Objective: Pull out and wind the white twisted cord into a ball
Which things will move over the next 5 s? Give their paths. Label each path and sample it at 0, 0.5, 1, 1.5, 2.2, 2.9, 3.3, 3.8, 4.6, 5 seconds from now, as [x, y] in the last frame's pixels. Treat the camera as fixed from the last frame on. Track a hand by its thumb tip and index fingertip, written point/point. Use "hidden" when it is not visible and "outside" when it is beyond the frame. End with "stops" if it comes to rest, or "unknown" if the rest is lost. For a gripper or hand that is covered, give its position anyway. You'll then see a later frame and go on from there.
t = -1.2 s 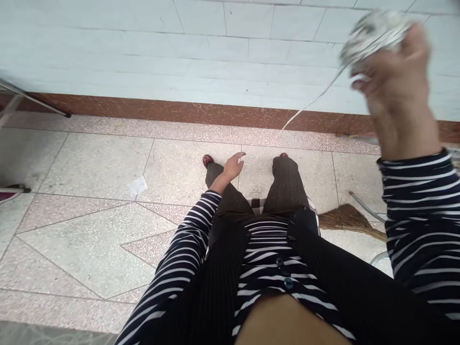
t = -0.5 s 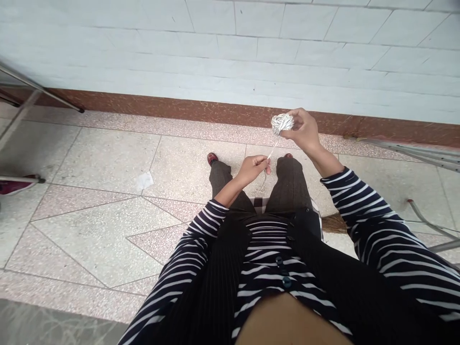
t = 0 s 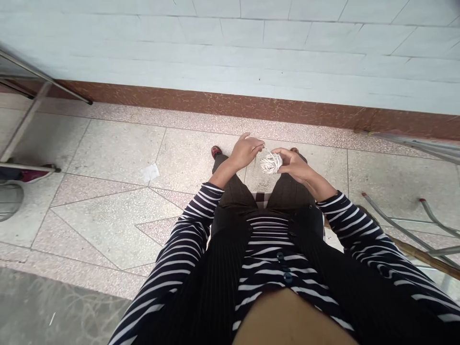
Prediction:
ball of white twisted cord: [271, 163] [289, 135] [276, 161] [297, 117] [281, 162] [279, 167] [285, 159] [304, 139] [277, 160] [295, 133]
left hand: [262, 145]/[263, 151] [270, 162]/[267, 172] [268, 156]/[268, 161] [273, 152]/[269, 162] [263, 152]/[263, 158] [252, 148]/[258, 149] [277, 152]/[279, 150] [266, 158]/[267, 166] [268, 152]/[267, 158] [262, 160]/[262, 167]
right hand: [272, 173]/[270, 155] [282, 141]/[291, 129] [278, 168]/[277, 156] [285, 128]/[294, 113] [285, 171]/[280, 157] [282, 176]/[276, 158] [287, 165]/[283, 155] [305, 147]/[303, 128] [278, 169]/[275, 152] [290, 149]/[290, 123]

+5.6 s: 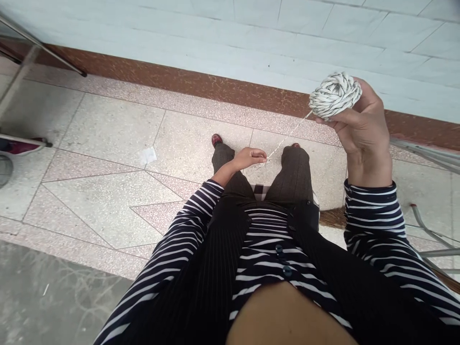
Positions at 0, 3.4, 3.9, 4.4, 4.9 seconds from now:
ball of white twisted cord: [335, 96] outside outside [315, 77] [322, 91]
left hand: [267, 162]/[266, 160] [251, 146]/[253, 140] [267, 161]/[270, 164] [280, 154]/[281, 148] [259, 166]/[254, 173]
right hand: [322, 113]/[335, 81] [410, 53]/outside [395, 36]/outside [311, 93]/[325, 52] unknown

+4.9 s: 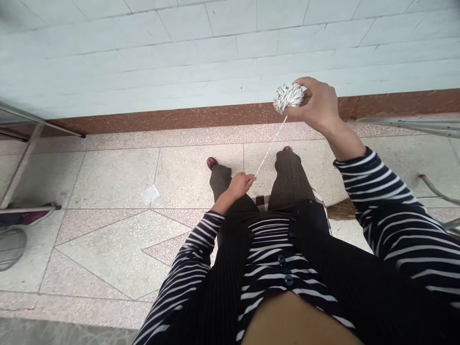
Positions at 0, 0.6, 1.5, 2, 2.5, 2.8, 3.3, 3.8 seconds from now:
ball of white twisted cord: [290, 98] [269, 165] [269, 163] [281, 152] [277, 125] [265, 163] [275, 137] [287, 105]
left hand: [254, 178]/[251, 186] [246, 150]/[246, 159] [258, 155]/[262, 156] [246, 153]/[249, 158] [263, 167]/[261, 177] [256, 157]/[255, 162] [264, 157]/[264, 158] [259, 163]/[262, 169]

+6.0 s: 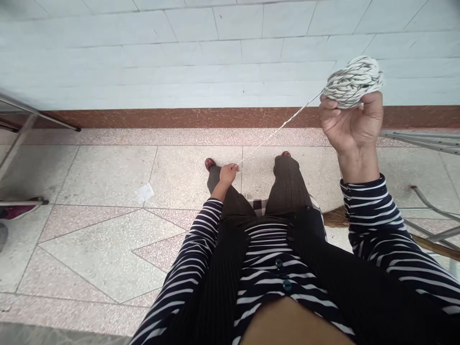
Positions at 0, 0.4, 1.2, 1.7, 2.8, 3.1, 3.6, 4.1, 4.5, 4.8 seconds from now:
ball of white twisted cord: [353, 81] [283, 114] [311, 79] [281, 99] [280, 112] [265, 156] [264, 160] [270, 155] [288, 131] [305, 119]
left hand: [239, 167]/[239, 172] [274, 149]/[274, 138] [253, 166]/[253, 170] [273, 146]/[272, 156] [267, 158]/[266, 164] [256, 146]/[257, 153] [256, 146]/[259, 152] [262, 145]/[262, 148] [257, 157]/[256, 165] [245, 154]/[243, 165]
right hand: [360, 94]/[341, 60] [281, 122]/[276, 104] [300, 93]/[313, 68] [267, 124]/[271, 95] [266, 128]/[274, 107] [264, 167]/[262, 150] [261, 170]/[263, 152] [272, 165]/[269, 148] [290, 135]/[277, 122] [307, 122]/[290, 113]

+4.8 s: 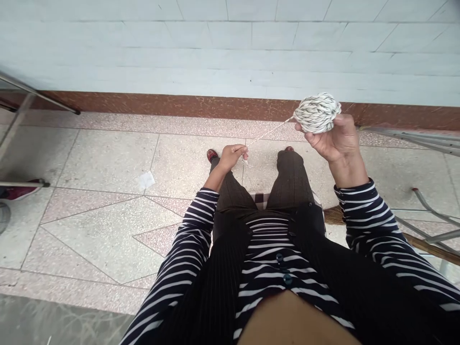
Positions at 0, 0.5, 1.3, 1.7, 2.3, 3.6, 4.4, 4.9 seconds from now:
ball of white twisted cord: [317, 112] [288, 121] [286, 139] [327, 106] [293, 110] [296, 105] [295, 116] [275, 148]
left hand: [250, 147]/[247, 158] [267, 162]/[262, 171] [267, 162]/[268, 157] [251, 160]/[249, 168] [277, 145]/[277, 138] [275, 150]/[270, 161] [264, 144]/[262, 153] [268, 147]/[261, 155]
right hand: [321, 115]/[302, 105] [276, 134]/[285, 112] [291, 146]/[277, 128] [319, 121]/[300, 102] [302, 114]/[289, 93] [283, 123]/[293, 91] [297, 124]/[292, 103] [274, 156]/[270, 144]

